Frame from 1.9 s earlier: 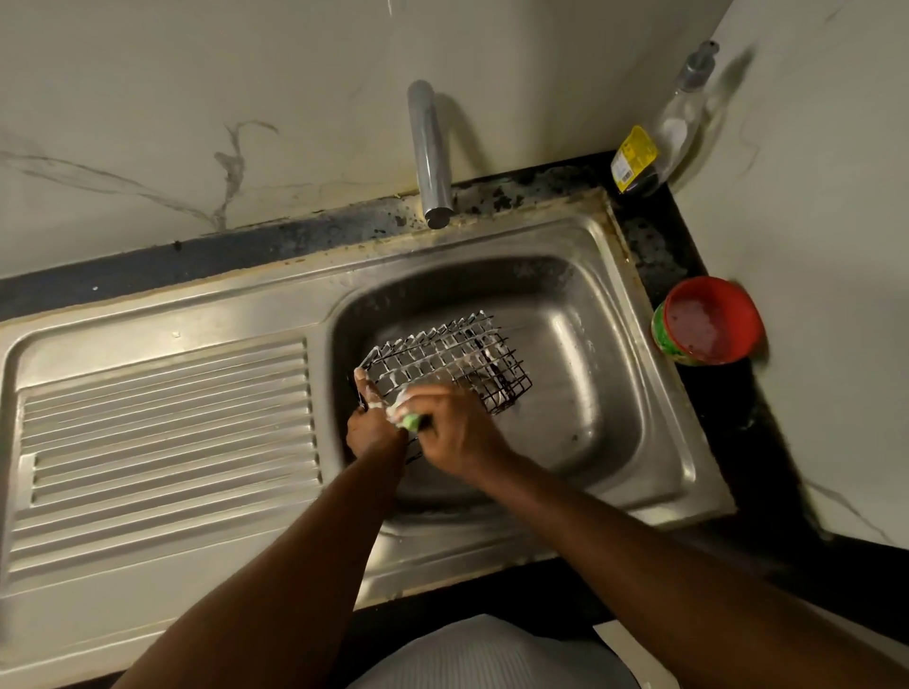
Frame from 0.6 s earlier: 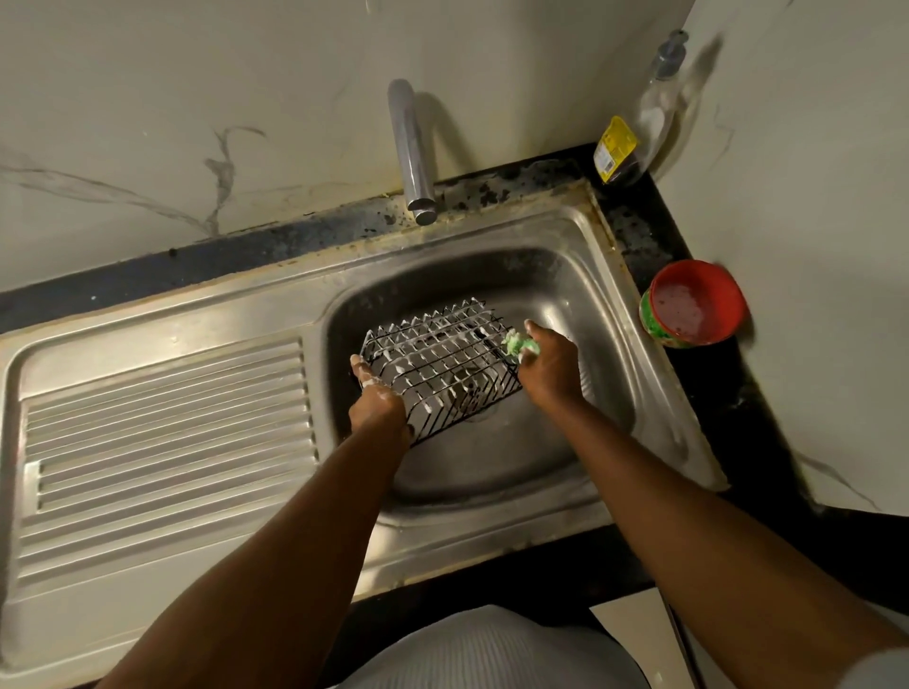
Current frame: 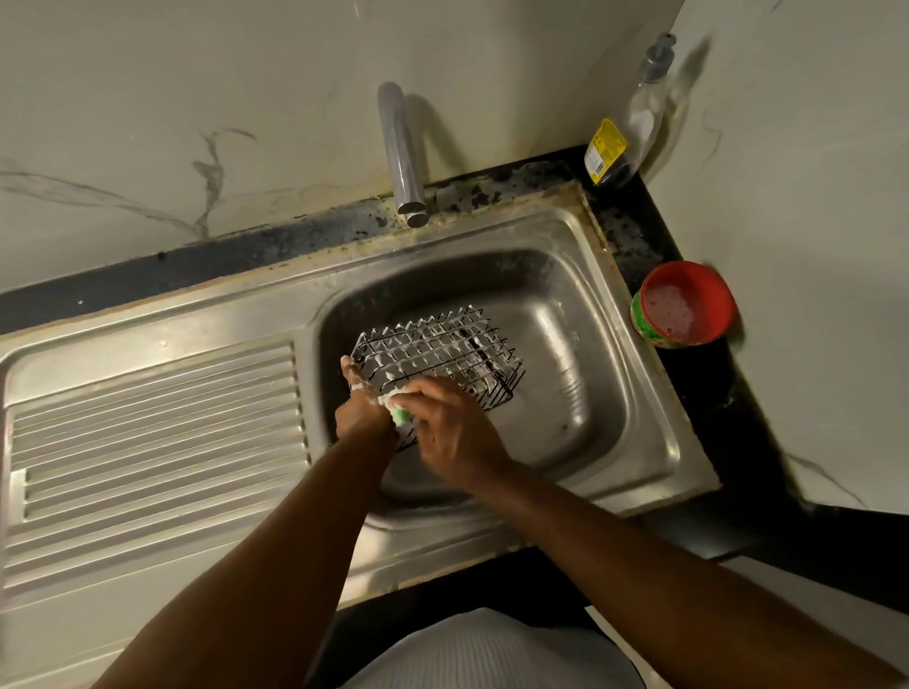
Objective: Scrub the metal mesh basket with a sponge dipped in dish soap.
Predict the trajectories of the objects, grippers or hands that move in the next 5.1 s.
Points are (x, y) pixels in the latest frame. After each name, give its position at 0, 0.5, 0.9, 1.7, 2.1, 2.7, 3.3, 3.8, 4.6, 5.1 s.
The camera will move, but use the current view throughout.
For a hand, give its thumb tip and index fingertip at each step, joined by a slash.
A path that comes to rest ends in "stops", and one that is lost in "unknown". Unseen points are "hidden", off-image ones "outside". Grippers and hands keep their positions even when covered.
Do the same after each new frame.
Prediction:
black wire mesh basket: (439, 367) (433, 378) (440, 382) (441, 384) (438, 381) (457, 367) (470, 370) (479, 373) (464, 396) (475, 384)
green soapy sponge: (398, 409) (515, 344) (507, 324) (528, 361) (478, 391) (560, 284) (492, 387) (470, 401) (499, 359) (489, 335)
left hand: (343, 356)/(373, 404) (338, 359)/(357, 406) (342, 360)/(363, 408) (349, 358)/(369, 406) (355, 355)/(371, 406) (495, 363)/(449, 350) (439, 443)/(444, 404) (441, 452)/(427, 405) (389, 396)/(413, 398) (392, 361)/(411, 376)
right hand: (418, 413)/(394, 397) (516, 357)/(518, 336) (511, 333)/(510, 316) (531, 371)/(537, 360) (475, 408)/(479, 393) (568, 288)/(565, 278) (492, 397)/(485, 382) (475, 402)/(469, 402) (512, 360)/(509, 342) (491, 342)/(494, 332)

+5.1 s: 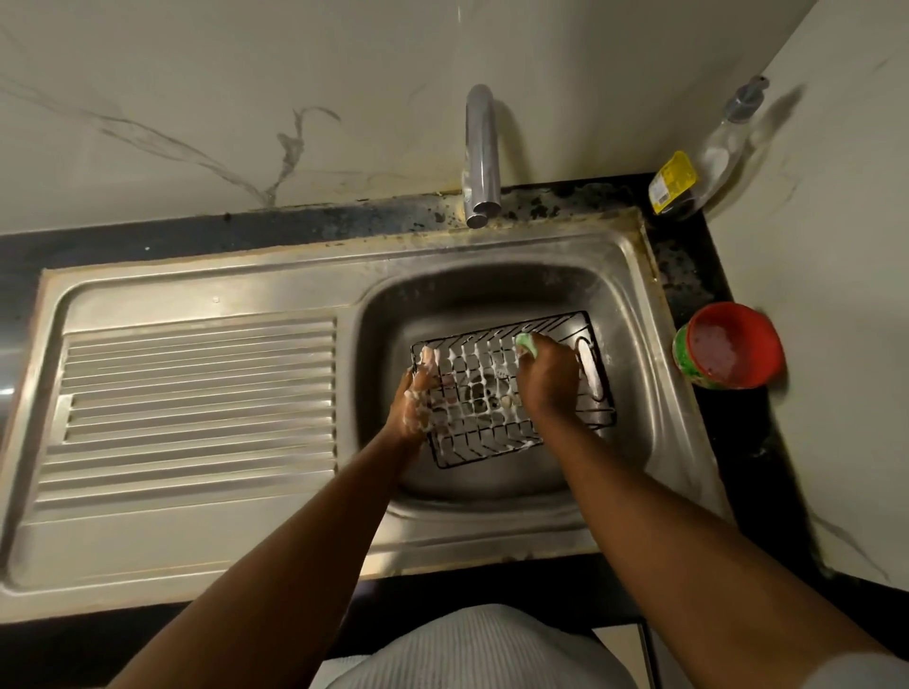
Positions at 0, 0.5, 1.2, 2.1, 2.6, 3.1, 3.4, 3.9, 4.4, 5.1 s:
black wire mesh basket: (506, 389) (524, 386) (519, 387) (513, 372) (530, 379) (514, 373) (527, 368) (505, 363) stops
green soapy sponge: (525, 344) (517, 349) (505, 356) (555, 334) (454, 361) (529, 350) (449, 386) (532, 371) (440, 403) (457, 402)
left hand: (430, 353)/(442, 371) (445, 342)/(459, 364) (442, 342)/(442, 351) (440, 336)/(436, 337) (458, 336)/(455, 344) (446, 329)/(437, 335) (444, 323)/(443, 330) (435, 327)/(426, 315) (434, 326)/(432, 321) (441, 315)/(434, 309)
right hand: (526, 351)/(530, 342) (435, 359)/(437, 375) (512, 360)/(524, 339) (571, 346)/(577, 324) (444, 357)/(441, 371) (542, 351)/(535, 338) (452, 402)/(451, 396) (554, 386)/(542, 375) (452, 411)/(442, 409) (477, 411)/(456, 404)

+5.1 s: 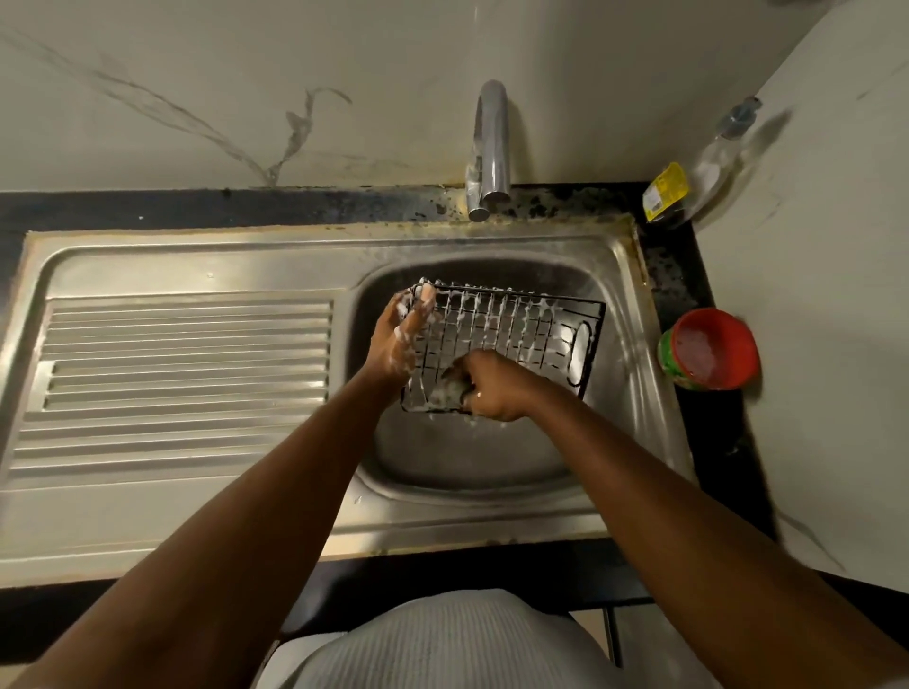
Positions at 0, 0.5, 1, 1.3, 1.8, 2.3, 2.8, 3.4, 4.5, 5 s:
black wire mesh basket: (500, 349) (496, 358) (487, 360) (491, 352) (510, 346) (531, 346) (526, 349) (508, 329) (473, 346) (477, 361)
green soapy sponge: (449, 391) (481, 407) (519, 419) (521, 389) (460, 355) (438, 347) (435, 329) (457, 294) (516, 282) (501, 351)
left hand: (439, 303)/(433, 297) (448, 301)/(434, 301) (440, 307)/(433, 297) (435, 305)/(430, 294) (432, 288)/(439, 307) (414, 307)/(464, 332) (419, 307)/(460, 331) (406, 292)/(419, 302) (383, 312)/(424, 339) (428, 285)/(420, 307)
right hand: (468, 400)/(448, 392) (503, 406)/(481, 398) (540, 415)/(510, 408) (537, 408)/(522, 397) (471, 373)/(472, 346) (449, 364)/(445, 342) (436, 341)/(433, 326) (459, 312)/(455, 297) (520, 297)/(524, 285) (506, 357)/(508, 362)

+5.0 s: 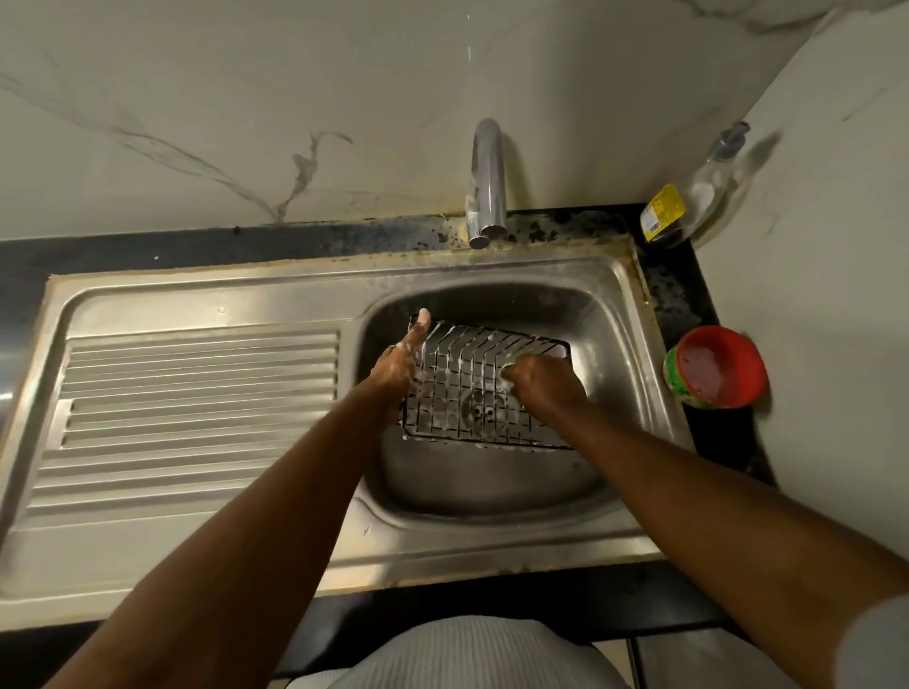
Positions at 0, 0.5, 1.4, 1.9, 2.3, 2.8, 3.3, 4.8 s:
black wire mesh basket: (483, 385) (476, 378) (467, 383) (483, 382) (463, 379) (482, 379) (483, 378) (506, 374)
green soapy sponge: (507, 374) (506, 372) (504, 370) (501, 376) (499, 382) (511, 414) (485, 394) (445, 361)
left hand: (431, 313)/(425, 333) (415, 310)/(389, 347) (423, 321)/(381, 339) (431, 317)/(405, 337) (438, 315)/(401, 314) (434, 328)/(426, 319) (437, 327)/(422, 324) (413, 326)/(420, 335)
right hand: (512, 380)/(514, 384) (547, 350)/(541, 351) (522, 380)/(516, 374) (540, 397)/(527, 392) (503, 378)/(502, 371) (527, 425)/(512, 419) (501, 398)/(483, 389) (448, 373)/(447, 359)

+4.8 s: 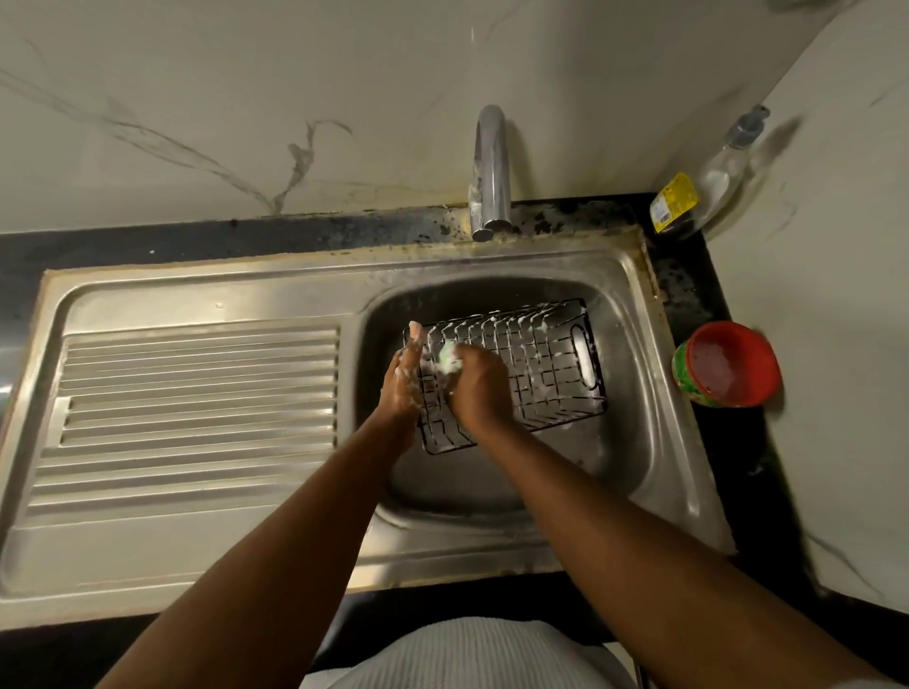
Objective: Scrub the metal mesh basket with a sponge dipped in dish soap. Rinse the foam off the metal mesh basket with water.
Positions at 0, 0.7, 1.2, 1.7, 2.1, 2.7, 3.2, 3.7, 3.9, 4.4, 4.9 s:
black wire mesh basket: (511, 374) (495, 372) (477, 373) (474, 369) (484, 367) stops
green soapy sponge: (449, 357) (508, 355) (516, 361) (514, 355) (577, 322) (732, 352) (733, 355) stops
left hand: (415, 323)/(423, 331) (420, 318)/(425, 333) (416, 320)/(433, 371) (347, 357)/(378, 367) (479, 321)/(433, 325) (583, 370)/(581, 378) (568, 352)/(564, 367) (457, 316)/(448, 327) (436, 335)/(428, 348) (435, 338)/(428, 349) (437, 347)/(430, 354)
right hand: (451, 369)/(450, 355) (521, 365)/(526, 344) (531, 366)/(536, 355) (529, 359)/(535, 350) (597, 336)/(604, 324) (759, 369)/(762, 361) (711, 340)/(719, 323) (536, 263)/(525, 277) (500, 218)/(491, 255) (490, 222)/(480, 237) (435, 236)/(461, 255)

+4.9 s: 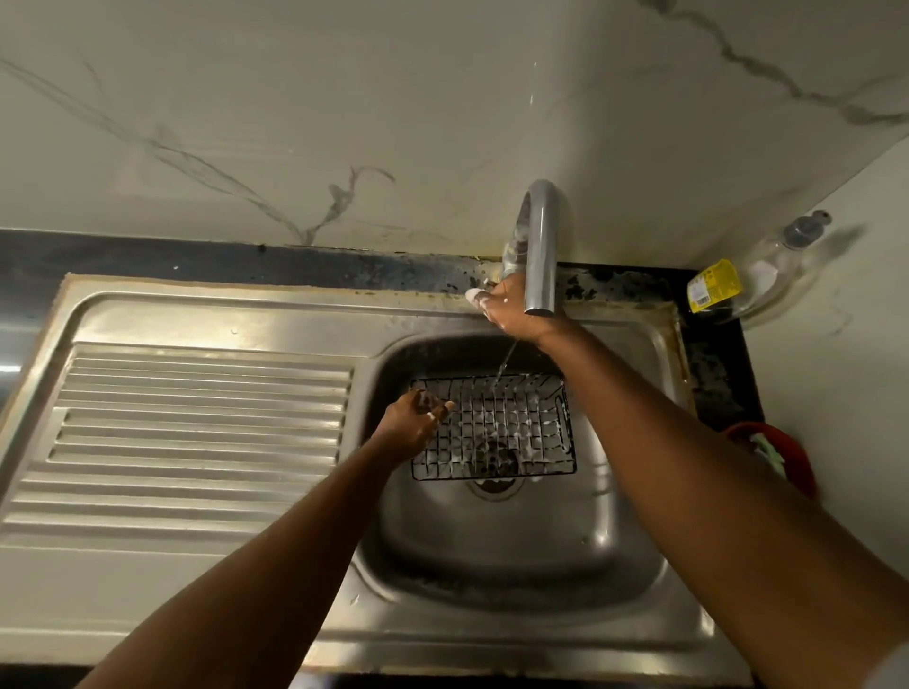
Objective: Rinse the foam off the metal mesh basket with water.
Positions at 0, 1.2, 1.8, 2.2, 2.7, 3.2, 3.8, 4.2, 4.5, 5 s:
black wire mesh basket: (493, 428) (489, 419) (490, 424) (469, 410) (468, 429) (475, 421) (481, 416) (469, 441) (464, 418) (475, 417)
left hand: (451, 402)/(442, 408) (479, 459)/(491, 449) (464, 381)/(476, 391) (450, 358)/(458, 364) (448, 364)/(454, 396) (449, 366)/(443, 398) (441, 336)/(467, 367) (445, 333)/(456, 378) (420, 325)/(430, 374) (401, 330)/(435, 354)
right hand: (465, 292)/(488, 312) (490, 323)/(479, 337) (486, 350)/(473, 357) (486, 349)/(493, 304) (464, 377)/(508, 336) (503, 301)/(515, 328) (478, 299)/(493, 311) (462, 332)/(483, 318) (507, 318)/(509, 333) (459, 357)/(465, 304)

